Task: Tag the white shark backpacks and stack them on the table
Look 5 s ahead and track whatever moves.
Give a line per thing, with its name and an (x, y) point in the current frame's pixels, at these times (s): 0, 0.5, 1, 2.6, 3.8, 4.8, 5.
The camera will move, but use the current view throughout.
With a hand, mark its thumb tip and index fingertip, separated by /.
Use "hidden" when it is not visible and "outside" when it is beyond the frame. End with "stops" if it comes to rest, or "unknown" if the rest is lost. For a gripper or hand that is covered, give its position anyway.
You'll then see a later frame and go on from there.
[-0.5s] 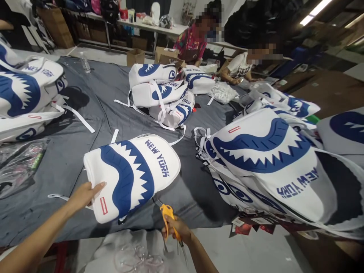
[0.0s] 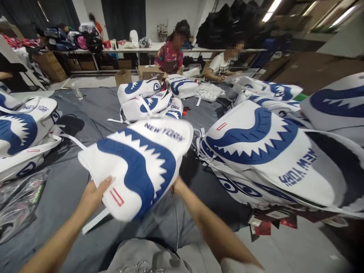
white shark backpack: (139, 165) (150, 81) (155, 93) stops
white shark backpack: (267, 152) (267, 152) (267, 152) (267, 152) (150, 186) (149, 188) (146, 185)
orange air blow gun: (194, 222) (209, 210) (214, 227) (207, 218) (157, 188) (162, 183) (169, 179)
left hand: (111, 177)/(111, 178) (143, 90)/(133, 83) (201, 148)/(204, 142) unknown

